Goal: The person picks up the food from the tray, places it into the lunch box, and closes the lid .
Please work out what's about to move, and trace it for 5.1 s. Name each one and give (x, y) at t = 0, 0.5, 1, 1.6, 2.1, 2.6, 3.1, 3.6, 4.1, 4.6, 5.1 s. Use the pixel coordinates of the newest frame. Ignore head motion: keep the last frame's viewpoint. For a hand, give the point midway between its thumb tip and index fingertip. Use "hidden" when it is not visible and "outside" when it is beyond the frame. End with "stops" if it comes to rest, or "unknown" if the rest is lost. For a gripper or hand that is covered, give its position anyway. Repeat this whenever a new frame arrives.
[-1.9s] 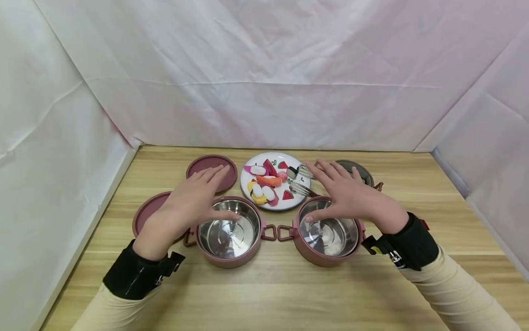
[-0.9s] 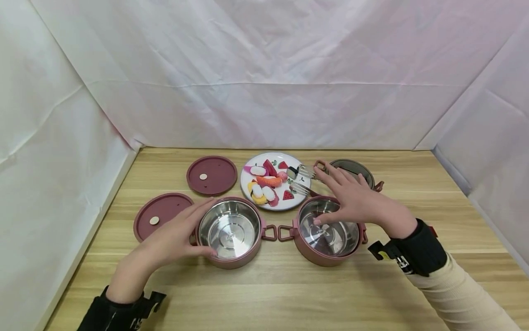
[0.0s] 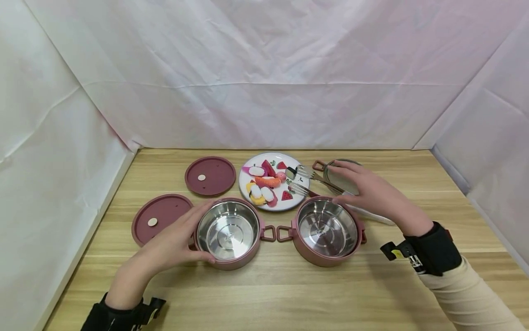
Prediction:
right hand: (332, 185) (355, 186) (360, 193) (357, 204) (356, 204) (355, 206) (355, 206) (354, 205) (356, 201) (356, 197) (354, 196)

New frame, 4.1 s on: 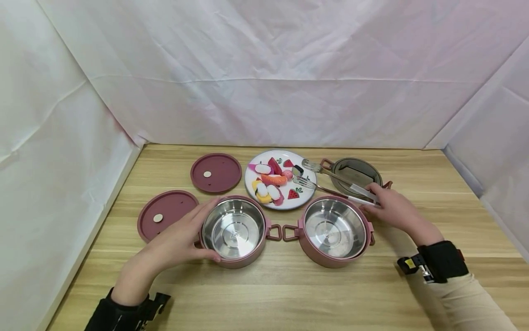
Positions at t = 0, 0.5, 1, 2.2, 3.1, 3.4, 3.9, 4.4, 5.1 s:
metal tongs with white handle: (345, 188) (344, 185) (342, 185) (340, 185) (339, 185) (341, 184) (343, 180) (335, 180) (313, 192)
black seaweed sushi roll: (298, 171) (298, 171) (298, 171) (299, 171) (299, 171) (300, 170) (300, 165) (290, 167) (260, 181)
right hand: (365, 201) (365, 198) (363, 196) (362, 197) (362, 196) (365, 196) (369, 193) (364, 193) (344, 204)

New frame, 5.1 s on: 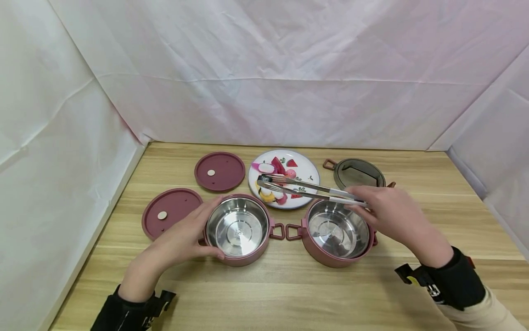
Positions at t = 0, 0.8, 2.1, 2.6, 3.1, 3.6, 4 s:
metal tongs with white handle: (317, 191) (289, 209) (270, 223) (271, 221) (273, 220) (276, 214) (281, 200)
black seaweed sushi roll: (264, 180) (237, 205) (228, 226) stops
right hand: (348, 204) (320, 216) (300, 229) (301, 227) (304, 226) (307, 222) (313, 211)

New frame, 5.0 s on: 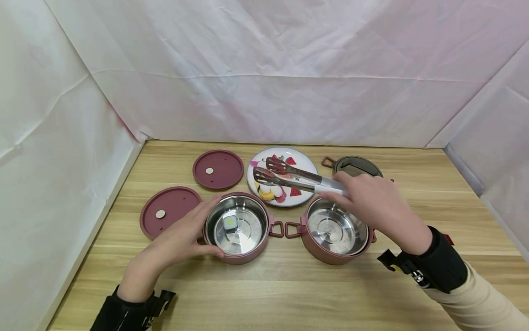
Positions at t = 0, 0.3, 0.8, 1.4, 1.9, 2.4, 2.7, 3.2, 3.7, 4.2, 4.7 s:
metal tongs with white handle: (309, 181) (316, 179) (318, 185) (318, 190) (318, 191) (317, 193) (316, 193) (316, 193) (320, 188) (319, 185) (311, 191)
red nigiri sushi: (278, 192) (278, 192) (278, 192) (278, 192) (278, 192) (278, 192) (278, 192) (278, 191) (277, 187) (273, 178) (260, 182)
right hand: (330, 193) (339, 193) (341, 200) (341, 203) (340, 206) (340, 209) (338, 207) (338, 207) (341, 201) (343, 201) (331, 203)

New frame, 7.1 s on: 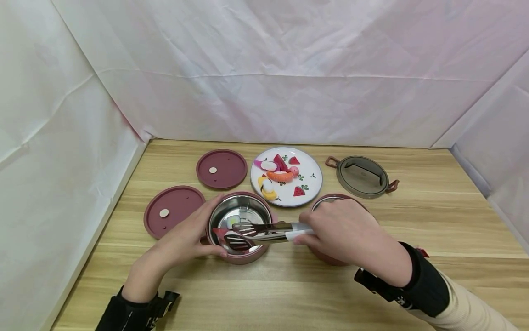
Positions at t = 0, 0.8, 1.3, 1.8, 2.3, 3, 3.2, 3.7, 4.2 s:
metal tongs with white handle: (282, 232) (281, 232) (283, 231) (285, 230) (288, 226) (293, 206) (295, 197) (302, 184) (306, 181)
right hand: (304, 239) (305, 240) (305, 239) (307, 238) (310, 234) (312, 213) (314, 206) (320, 192) (322, 187)

